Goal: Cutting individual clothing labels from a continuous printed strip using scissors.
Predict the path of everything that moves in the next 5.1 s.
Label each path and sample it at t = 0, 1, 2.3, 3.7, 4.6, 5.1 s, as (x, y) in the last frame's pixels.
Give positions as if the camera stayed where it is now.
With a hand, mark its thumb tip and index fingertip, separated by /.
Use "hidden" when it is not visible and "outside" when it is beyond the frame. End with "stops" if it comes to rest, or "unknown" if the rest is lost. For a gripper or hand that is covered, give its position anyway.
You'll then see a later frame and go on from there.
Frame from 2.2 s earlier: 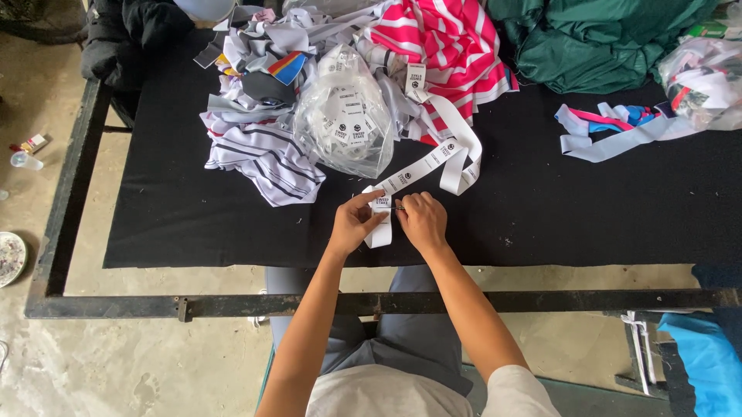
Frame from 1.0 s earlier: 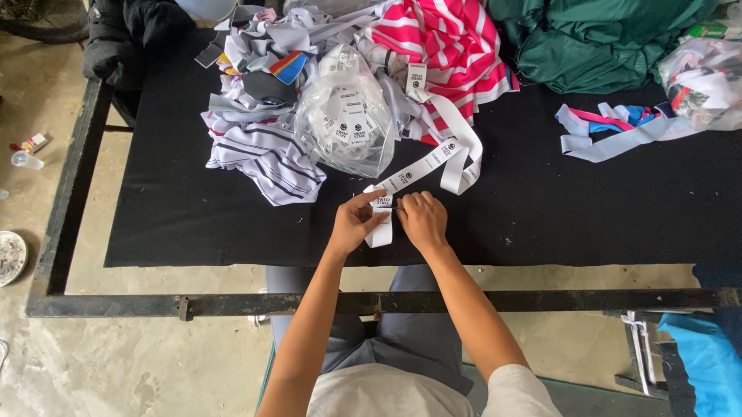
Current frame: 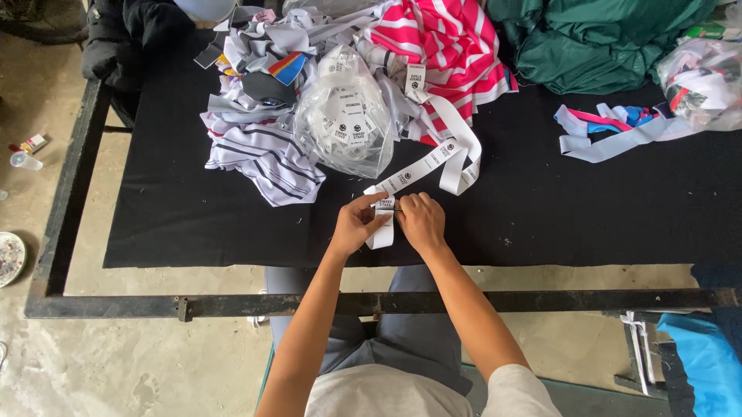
long white printed label strip: (446, 151) (448, 149) (449, 144) (448, 149) (339, 181) (366, 195)
small dark thread snips: (394, 208) (416, 203) (425, 195) (392, 220) (430, 210) (420, 213)
left hand: (387, 219)/(386, 194) (396, 224)/(394, 199) (365, 139)/(357, 122) (375, 208)/(376, 221) (260, 204)/(265, 198) (393, 242)/(393, 239)
right hand: (397, 206)/(406, 214) (399, 202)/(405, 210) (405, 194)/(411, 202) (383, 221)/(386, 220) (422, 206)/(423, 212) (403, 204)/(407, 198)

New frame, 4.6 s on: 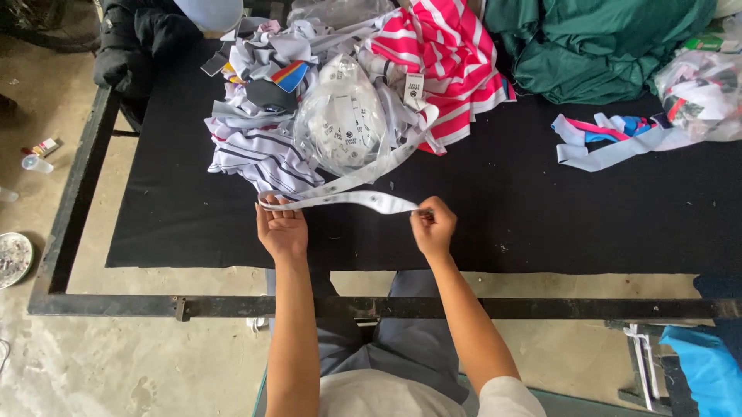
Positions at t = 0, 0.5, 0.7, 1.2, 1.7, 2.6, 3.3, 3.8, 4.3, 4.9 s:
long white printed label strip: (336, 185) (362, 199) (386, 209) (384, 228) (432, 215) (421, 193) (397, 204) (394, 206) (379, 194) (387, 208)
small dark thread snips: (425, 214) (416, 217) (424, 210) (401, 216) (458, 203) (408, 227) (396, 242) (391, 239) (394, 248) (421, 204)
left hand: (258, 207)/(264, 201) (389, 246)/(388, 243) (388, 267)/(390, 273) (393, 309)/(400, 315) (390, 253)/(391, 262) (368, 216)/(378, 221) (364, 210)/(362, 206) (373, 215)/(373, 212) (371, 216)/(370, 204) (383, 231)/(380, 206)
right hand: (418, 211)/(418, 216) (399, 208)/(403, 203) (410, 199)/(413, 197) (381, 219)/(400, 205) (454, 196)/(451, 188) (402, 210)/(412, 194) (389, 223)/(397, 236) (407, 215)/(392, 205) (380, 233)/(374, 210) (404, 203)/(397, 189)

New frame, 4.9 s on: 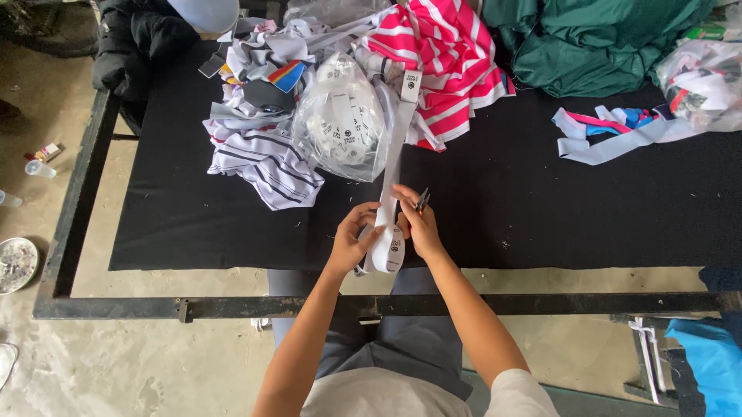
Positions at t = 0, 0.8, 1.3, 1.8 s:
long white printed label strip: (387, 206) (394, 197) (402, 187) (389, 189)
small dark thread snips: (422, 202) (415, 207) (446, 188) (395, 226)
left hand: (384, 229)/(381, 204) (391, 242)/(368, 194) (356, 213)/(340, 190) (382, 235)/(381, 206)
right hand: (405, 201)/(397, 187) (397, 206)/(387, 198) (438, 190)/(458, 169) (389, 224)/(381, 217)

